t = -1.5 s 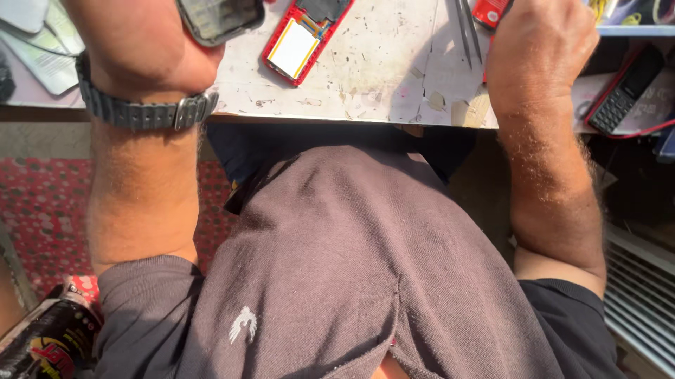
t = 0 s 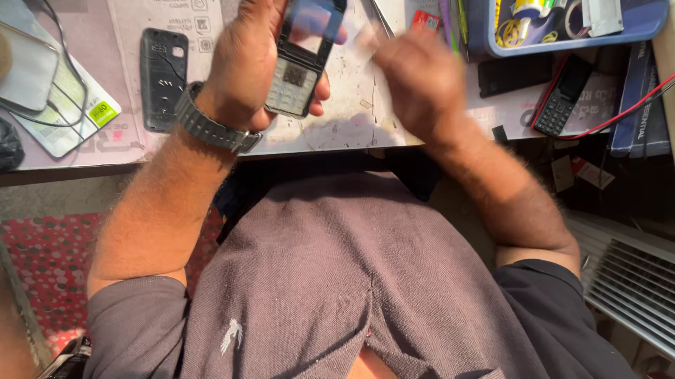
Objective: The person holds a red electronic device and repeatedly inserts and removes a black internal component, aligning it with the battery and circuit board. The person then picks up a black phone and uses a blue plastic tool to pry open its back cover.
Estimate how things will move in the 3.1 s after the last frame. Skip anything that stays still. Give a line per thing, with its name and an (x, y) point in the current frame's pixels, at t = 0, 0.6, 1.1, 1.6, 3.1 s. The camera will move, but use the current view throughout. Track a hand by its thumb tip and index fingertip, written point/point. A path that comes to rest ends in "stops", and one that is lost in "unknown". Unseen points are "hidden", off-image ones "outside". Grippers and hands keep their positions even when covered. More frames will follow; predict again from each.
black phone front housing: (302, 55) (290, 47) (282, 40) (304, 54) hidden
blue plastic brush: (335, 28) (329, 50) (319, 77) (382, 11) (393, 54)
right hand: (373, 66)/(359, 43) (343, 99)/(334, 80) (346, 99)/(341, 75) (390, 47)/(382, 24) (386, 90)/(391, 63)

